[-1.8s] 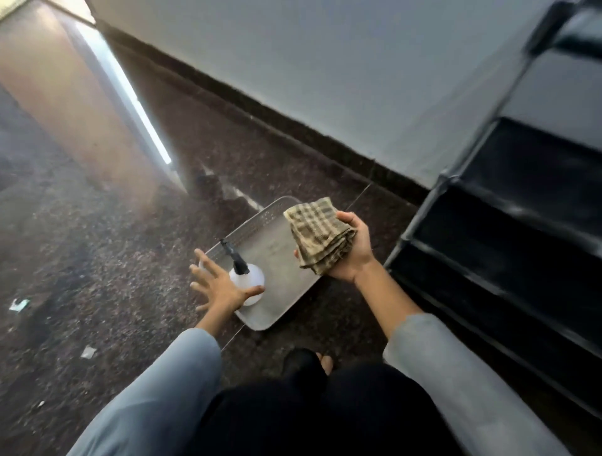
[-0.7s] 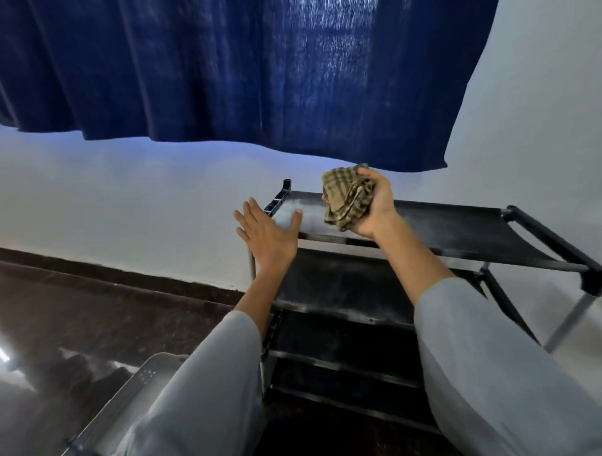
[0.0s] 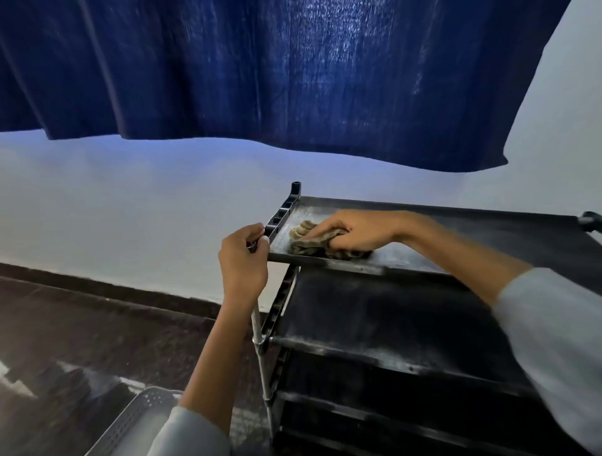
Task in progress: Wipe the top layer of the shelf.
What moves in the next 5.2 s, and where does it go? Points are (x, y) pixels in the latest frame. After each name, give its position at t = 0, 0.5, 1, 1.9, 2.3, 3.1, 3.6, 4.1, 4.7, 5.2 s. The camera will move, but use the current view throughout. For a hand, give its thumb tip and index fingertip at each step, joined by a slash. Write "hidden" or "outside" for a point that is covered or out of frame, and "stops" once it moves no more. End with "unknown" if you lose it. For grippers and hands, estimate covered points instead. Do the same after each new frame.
beige checkered cloth: (320, 243) (301, 240) (323, 241) (313, 241) (346, 241) (329, 239) (338, 239) (320, 221) (319, 222) (369, 225)
left hand: (260, 235)/(258, 222) (264, 235)/(261, 222) (260, 237)/(258, 224) (261, 239)/(260, 227) (320, 216)/(296, 190) (356, 262)/(279, 199) (358, 262)/(280, 198) (357, 260)/(281, 200) (355, 261)/(291, 207) (359, 262)/(288, 204)
right hand: (329, 243)/(296, 239) (306, 248)/(286, 244) (330, 247)/(305, 241) (312, 248)/(292, 246) (325, 232)/(333, 246) (306, 244)/(296, 239) (307, 239)/(303, 245) (302, 215)/(301, 221) (307, 215)/(306, 218) (365, 226)/(358, 222)

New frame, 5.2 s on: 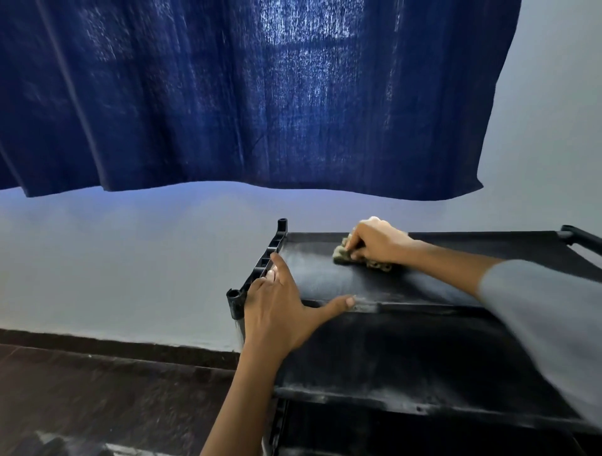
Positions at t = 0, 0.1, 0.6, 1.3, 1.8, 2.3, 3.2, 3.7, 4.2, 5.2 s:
beige checkered cloth: (357, 257) (347, 253) (357, 263) (430, 282) (440, 283) (329, 279) (379, 289) (385, 287) (479, 287) (462, 285)
left hand: (349, 302)/(273, 245) (346, 299)/(271, 243) (356, 323)/(275, 247) (358, 316)/(276, 253) (356, 315)/(290, 300) (357, 311)/(283, 247) (362, 313)/(284, 245) (363, 313)/(286, 244) (363, 313)/(283, 245) (369, 322)/(315, 276)
right hand: (353, 258)/(346, 254) (341, 250)/(337, 246) (341, 262)/(333, 257) (423, 289)/(408, 291) (423, 285)/(407, 285) (304, 288)/(305, 281) (350, 291)/(347, 289) (352, 287)/(350, 285) (449, 297)/(447, 296) (437, 296)/(432, 296)

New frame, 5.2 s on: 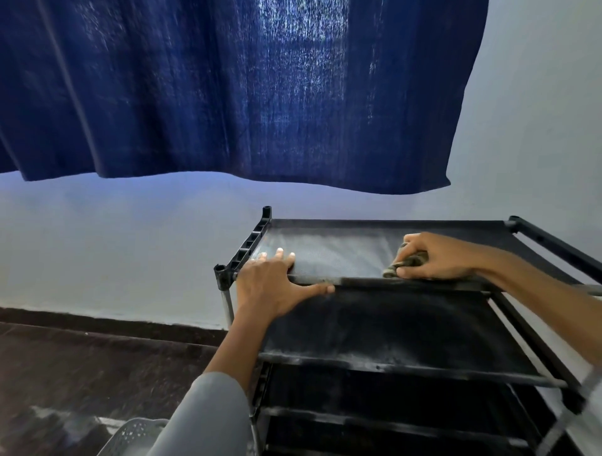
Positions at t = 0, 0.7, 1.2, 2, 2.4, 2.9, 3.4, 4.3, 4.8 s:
beige checkered cloth: (414, 264) (410, 271) (324, 244) (363, 231) (278, 229) (416, 235) (323, 226) (345, 242) (366, 268)
left hand: (333, 292)/(293, 256) (336, 291)/(286, 277) (352, 271)/(289, 236) (353, 281)/(291, 246) (310, 268)/(291, 241) (355, 284)/(296, 249) (351, 286)/(296, 248) (353, 286)/(295, 252) (349, 296)/(290, 250)
right hand: (393, 273)/(390, 274) (387, 267)/(392, 274) (317, 247)/(311, 229) (355, 228)/(355, 219) (269, 231)/(263, 221) (404, 236)/(401, 226) (321, 222)/(319, 214) (337, 238)/(332, 236) (346, 278)/(338, 266)

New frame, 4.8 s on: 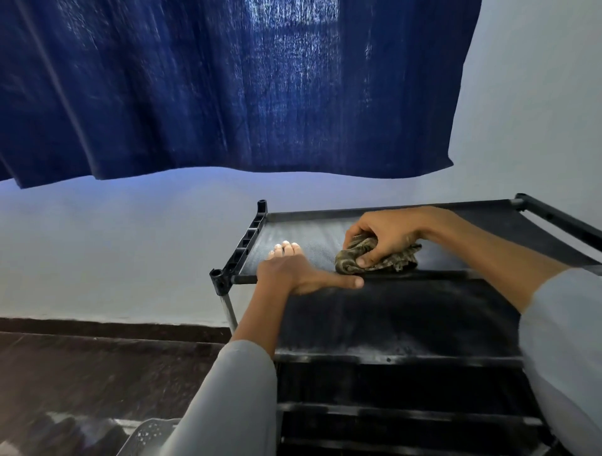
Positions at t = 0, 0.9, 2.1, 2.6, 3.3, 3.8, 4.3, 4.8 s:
beige checkered cloth: (374, 257) (367, 243) (372, 211) (429, 247) (392, 226) (483, 243) (413, 245) (502, 235)
left hand: (359, 287)/(294, 243) (360, 283)/(299, 252) (411, 278)/(345, 232) (418, 280)/(345, 238) (412, 279)/(345, 238) (420, 280)/(346, 239) (450, 273)/(374, 235) (456, 273)/(373, 235)
right hand: (354, 268)/(345, 257) (352, 244)/(344, 235) (378, 212)/(371, 204) (416, 261)/(409, 252) (391, 229)/(383, 217) (481, 252)/(464, 238) (415, 251)/(406, 240) (502, 231)/(495, 227)

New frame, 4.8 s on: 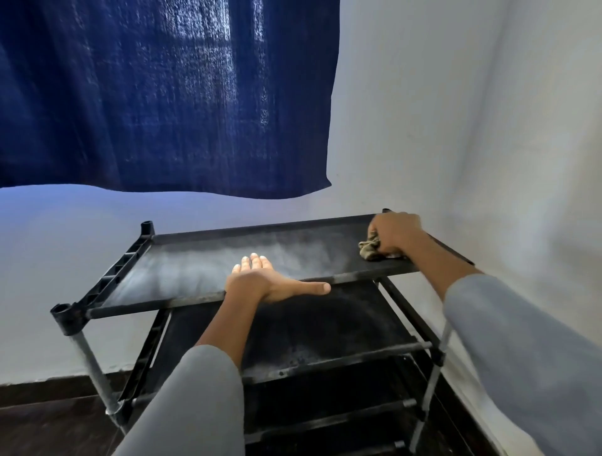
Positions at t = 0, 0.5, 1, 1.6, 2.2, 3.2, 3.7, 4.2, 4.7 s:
beige checkered cloth: (375, 248) (340, 235) (286, 243) (328, 242) (383, 233) (365, 256) (307, 239) (363, 255) (318, 229)
left hand: (328, 290)/(263, 254) (331, 291)/(267, 254) (329, 289)/(266, 253) (332, 286)/(268, 254) (333, 288)/(269, 255) (359, 301)/(304, 251) (358, 307)/(299, 252) (352, 306)/(301, 257) (349, 305)/(299, 253)
right hand: (375, 245)/(371, 241) (339, 235)/(339, 224) (283, 238)/(290, 229) (317, 237)/(320, 228) (391, 238)/(389, 230) (358, 265)/(349, 258) (315, 242)/(309, 232) (353, 271)/(350, 265) (324, 235)/(318, 228)

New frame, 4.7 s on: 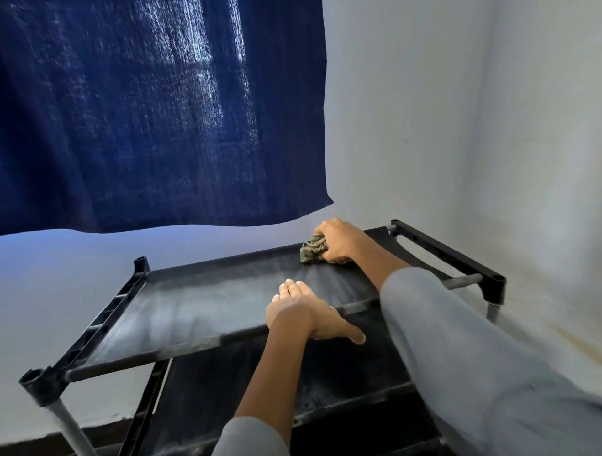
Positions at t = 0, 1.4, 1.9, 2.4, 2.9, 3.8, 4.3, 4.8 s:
beige checkered cloth: (320, 250) (403, 273) (349, 239) (429, 265) (371, 230) (396, 262) (424, 265) (387, 253)
left hand: (361, 337)/(300, 279) (364, 333)/(301, 289) (409, 291)/(333, 267) (415, 296)/(332, 269) (413, 294)/(332, 268) (420, 296)/(338, 274) stops
right hand: (326, 256)/(320, 248) (393, 292)/(380, 278) (361, 239)/(342, 229) (433, 281)/(422, 271) (380, 228)/(367, 221) (408, 267)/(404, 256) (429, 277)/(424, 270) (396, 258)/(387, 252)

